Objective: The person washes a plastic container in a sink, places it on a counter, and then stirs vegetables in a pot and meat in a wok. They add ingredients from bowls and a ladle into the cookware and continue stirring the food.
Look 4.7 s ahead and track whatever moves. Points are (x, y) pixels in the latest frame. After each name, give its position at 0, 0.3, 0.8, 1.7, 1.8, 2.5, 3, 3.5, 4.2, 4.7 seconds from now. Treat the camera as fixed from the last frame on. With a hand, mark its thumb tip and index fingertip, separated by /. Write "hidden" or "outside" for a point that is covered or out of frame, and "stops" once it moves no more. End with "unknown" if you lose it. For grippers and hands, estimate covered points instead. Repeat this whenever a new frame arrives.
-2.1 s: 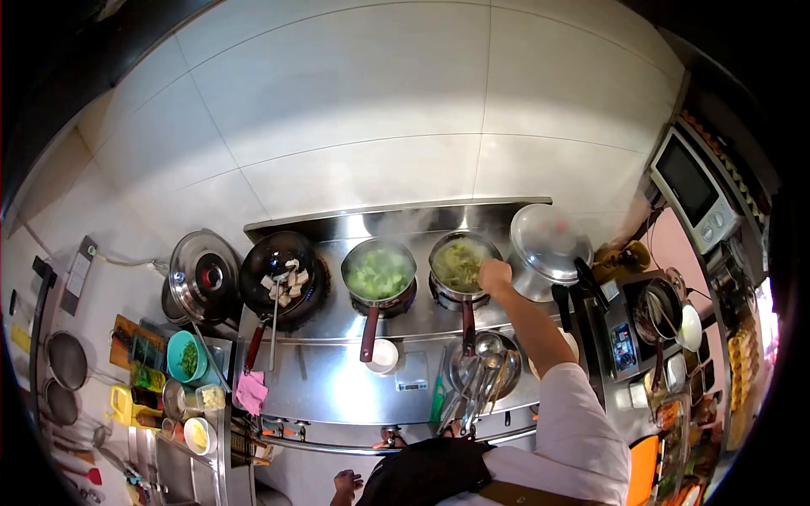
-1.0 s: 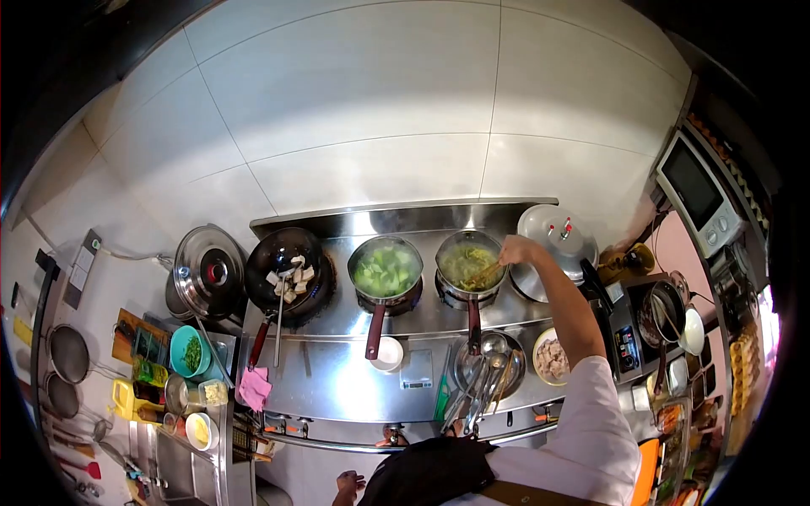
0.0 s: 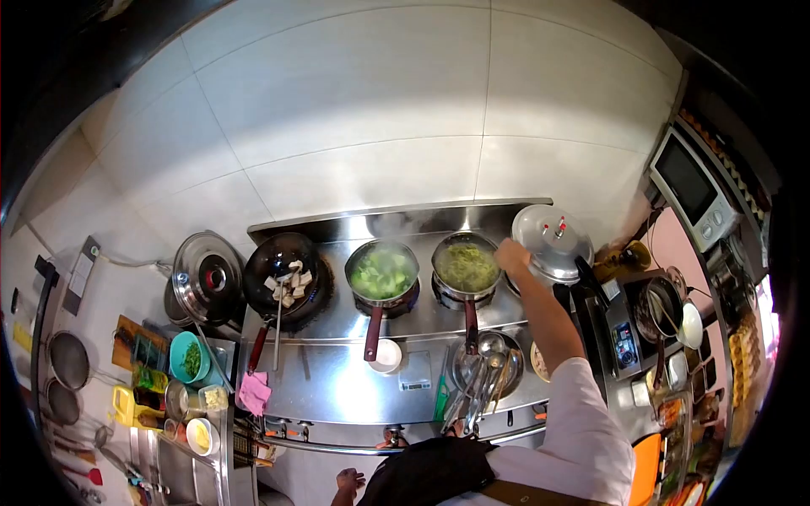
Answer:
wooden chopsticks: (492, 261) (482, 267) (482, 272) (469, 267) (474, 271) (484, 260) (478, 264) (479, 278) (481, 270) (492, 261)
right hand: (497, 249)/(504, 248) (487, 261)/(492, 259) (484, 271)/(490, 270) (476, 271)/(482, 269) (482, 272)/(487, 270) (492, 254)/(496, 254) (486, 264)/(491, 262) (488, 274)/(491, 272) (486, 274)/(491, 274) (504, 259)/(507, 259)

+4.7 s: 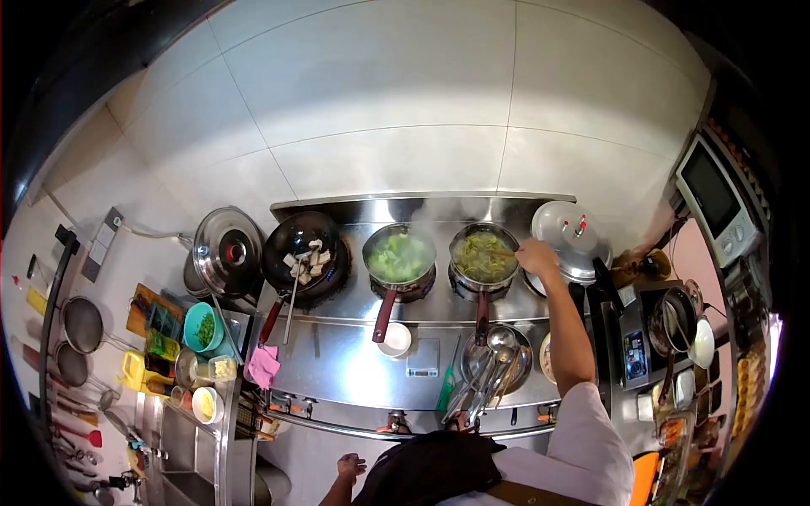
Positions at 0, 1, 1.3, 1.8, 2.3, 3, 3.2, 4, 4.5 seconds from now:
wooden chopsticks: (509, 253) (516, 391) (504, 380) stops
left hand: (356, 452)/(357, 452) (362, 450)/(362, 449) (338, 481)/(340, 480) (339, 505)/(342, 505) (304, 432)/(302, 428) (277, 408)/(279, 407) stops
right hand: (521, 251)/(524, 252) (512, 402)/(516, 403) (497, 394)/(501, 394) (491, 416)/(501, 407) (521, 443)/(525, 440) (439, 492)/(434, 494) (382, 484)/(389, 481) (336, 461)/(348, 458) (334, 460)/(344, 459)

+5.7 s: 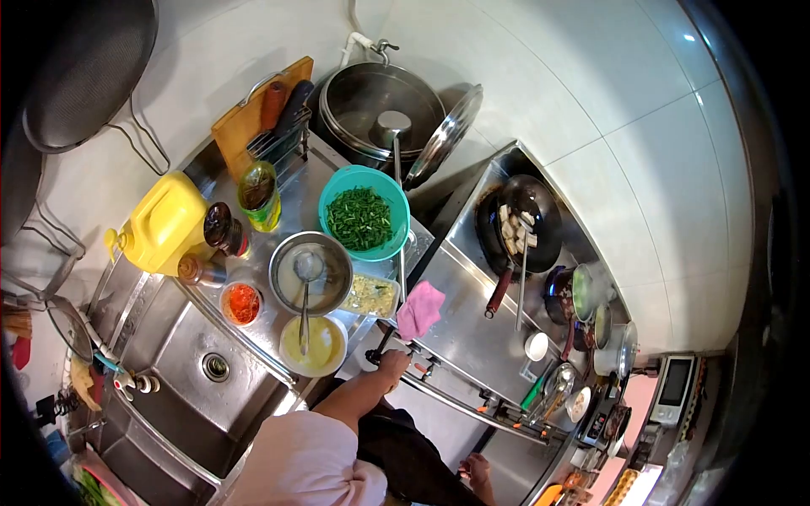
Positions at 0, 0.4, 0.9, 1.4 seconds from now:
stove gas valve lever: (406, 357) (406, 361) (412, 367) (423, 376)
left hand: (403, 359)/(402, 360) (401, 360)/(400, 361) (405, 364)/(404, 362) (425, 407)/(431, 390)
right hand: (469, 455)/(470, 450) (469, 455)/(470, 450) (461, 470)/(463, 465) (448, 480)/(444, 480)

